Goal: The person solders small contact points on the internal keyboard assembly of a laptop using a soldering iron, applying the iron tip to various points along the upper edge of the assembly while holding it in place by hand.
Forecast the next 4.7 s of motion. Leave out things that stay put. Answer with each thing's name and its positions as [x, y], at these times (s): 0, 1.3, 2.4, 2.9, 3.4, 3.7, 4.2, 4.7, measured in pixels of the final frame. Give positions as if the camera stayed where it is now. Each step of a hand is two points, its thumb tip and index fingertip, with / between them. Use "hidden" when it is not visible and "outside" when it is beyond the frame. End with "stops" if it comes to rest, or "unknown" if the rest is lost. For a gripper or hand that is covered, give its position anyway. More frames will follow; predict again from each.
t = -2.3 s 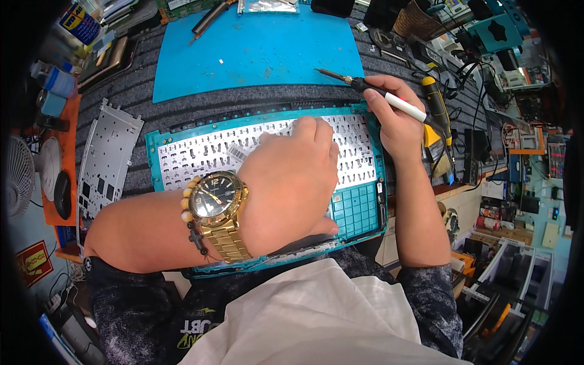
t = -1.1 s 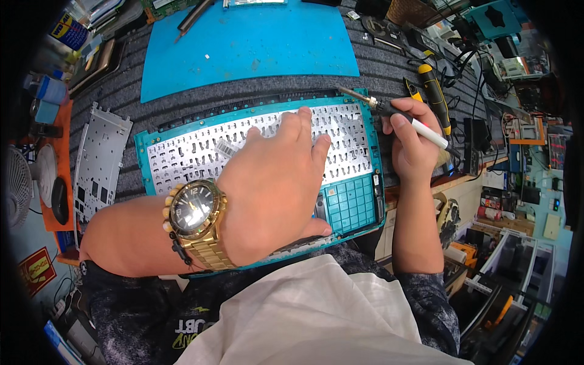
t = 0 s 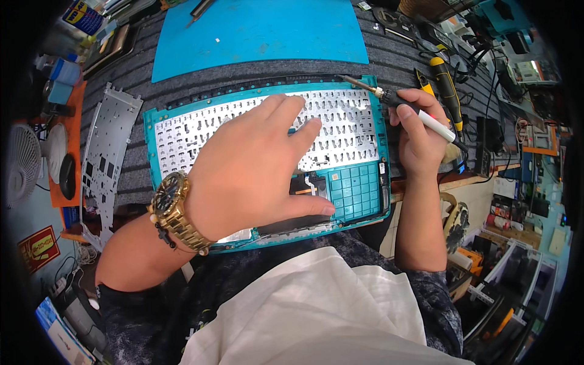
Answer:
soldering iron with white and black handle: [403, 106] [387, 118] [385, 120] [387, 120] [385, 120] [385, 120] [396, 116] [403, 106]
left hand: [322, 210]/[315, 125] [328, 194]/[308, 113] unknown
right hand: [399, 108]/[400, 92] [381, 124]/[382, 108] [377, 124]/[379, 108] [378, 124]/[380, 109] [377, 125]/[378, 110] [377, 125]/[378, 110] [387, 121]/[388, 105] [400, 107]/[402, 93]

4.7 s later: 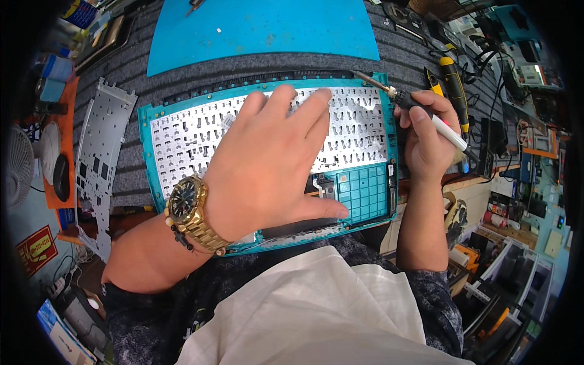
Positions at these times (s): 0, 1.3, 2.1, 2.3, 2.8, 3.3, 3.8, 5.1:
soldering iron with white and black handle: [415, 108] [390, 61] [389, 62] [392, 62] [394, 62] [414, 99] [398, 128] [391, 129]
left hand: [332, 210]/[316, 119] [332, 200]/[319, 112] [327, 181]/[305, 125] [289, 130]/[298, 115] [279, 147]/[302, 123] [294, 167]/[307, 126] stops
right hand: [412, 108]/[414, 94] [383, 61]/[383, 49] [382, 61]/[383, 49] [384, 61]/[384, 49] [387, 61]/[387, 48] [408, 100]/[410, 82] [389, 133]/[390, 117] [382, 134]/[385, 119]

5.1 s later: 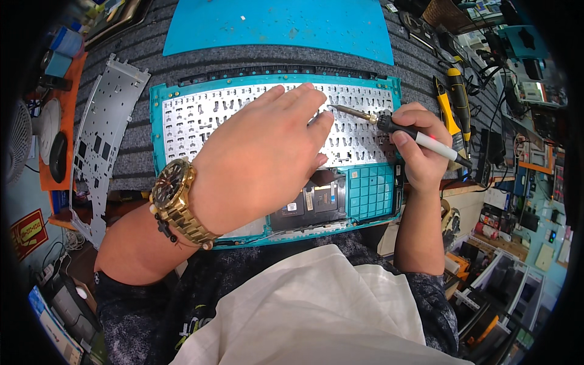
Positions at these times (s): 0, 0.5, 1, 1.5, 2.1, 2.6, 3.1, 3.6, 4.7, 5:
soldering iron with white and black handle: [402, 130] [402, 131] [403, 131] [402, 131] [421, 124] [436, 115] [438, 113] [440, 91] [401, 69] [402, 68]
right hand: [394, 135]/[397, 120] [393, 136]/[397, 121] [394, 137]/[397, 122] [393, 137]/[396, 122] [418, 131]/[420, 114] [440, 122]/[440, 105] [443, 120]/[443, 104] [445, 93]/[443, 80] [395, 68]/[396, 57] [395, 68]/[396, 56]

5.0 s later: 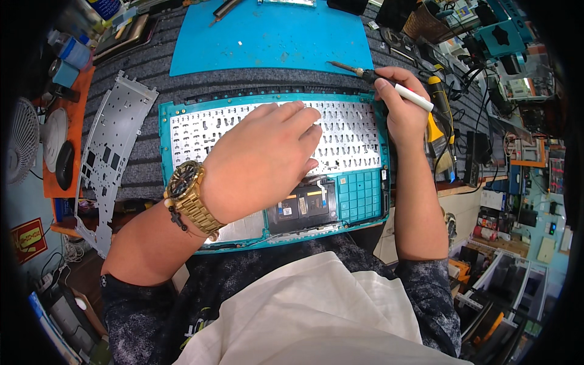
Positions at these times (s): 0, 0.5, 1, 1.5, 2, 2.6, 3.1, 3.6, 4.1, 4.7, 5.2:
soldering iron with white and black handle: [383, 82] [387, 82] [410, 93] [419, 120] [413, 141] [400, 152] [400, 152] [399, 152] [398, 153] [398, 153] [418, 144]
left hand: [306, 166]/[318, 135] [282, 151]/[316, 133] [309, 165]/[336, 142] [315, 171]/[336, 144] [321, 180]/[336, 141] [326, 180]/[332, 141] stops
right hand: [377, 83]/[378, 72] [381, 82]/[382, 71] [407, 93]/[407, 81] [416, 121]/[417, 107] [412, 145]/[414, 131] [394, 157]/[396, 143] [394, 157]/[395, 143] unknown

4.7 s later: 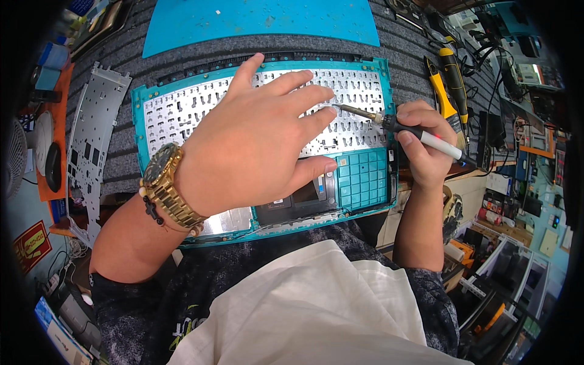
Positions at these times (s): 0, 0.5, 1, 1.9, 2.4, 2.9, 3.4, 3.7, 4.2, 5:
soldering iron with white and black handle: [408, 130] [431, 121] [434, 115] [400, 53] [392, 54] [392, 54] [396, 53] [407, 61] [432, 114] [421, 147]
left hand: [323, 164]/[329, 114] [323, 163]/[332, 115] [326, 169]/[329, 120] [333, 170]/[331, 117] [330, 167]/[328, 115] [330, 167]/[329, 114] [327, 158]/[330, 117] [323, 155]/[330, 119] [321, 158]/[338, 132] [332, 187]/[340, 141]
right hand: [401, 136]/[403, 121] [430, 129]/[429, 110] [439, 124]/[439, 104] [396, 53]/[395, 42] [386, 54]/[386, 42] [385, 54]/[385, 42] [390, 55]/[389, 43] [401, 61]/[402, 47] [430, 117]/[432, 99] [415, 153]/[418, 137]

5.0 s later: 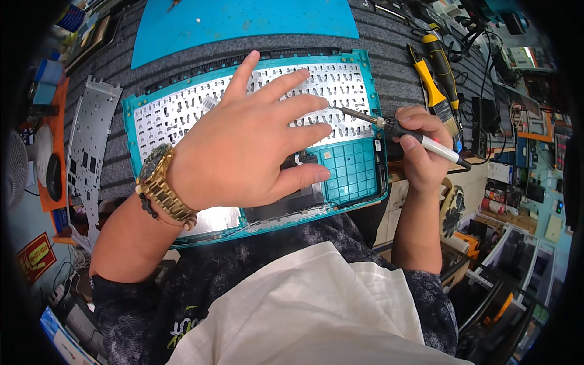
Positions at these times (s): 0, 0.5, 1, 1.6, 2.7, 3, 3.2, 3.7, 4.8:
soldering iron with white and black handle: [408, 134] [401, 135] [400, 135] [401, 135] [401, 136] [401, 136] [400, 136] [399, 136] [430, 120]
right hand: [402, 141]/[404, 125] [395, 141]/[397, 125] [393, 141]/[396, 126] [395, 141]/[398, 126] [394, 142]/[398, 127] [394, 142]/[398, 127] [394, 142]/[397, 127] [393, 142]/[396, 127] [437, 131]/[435, 111]

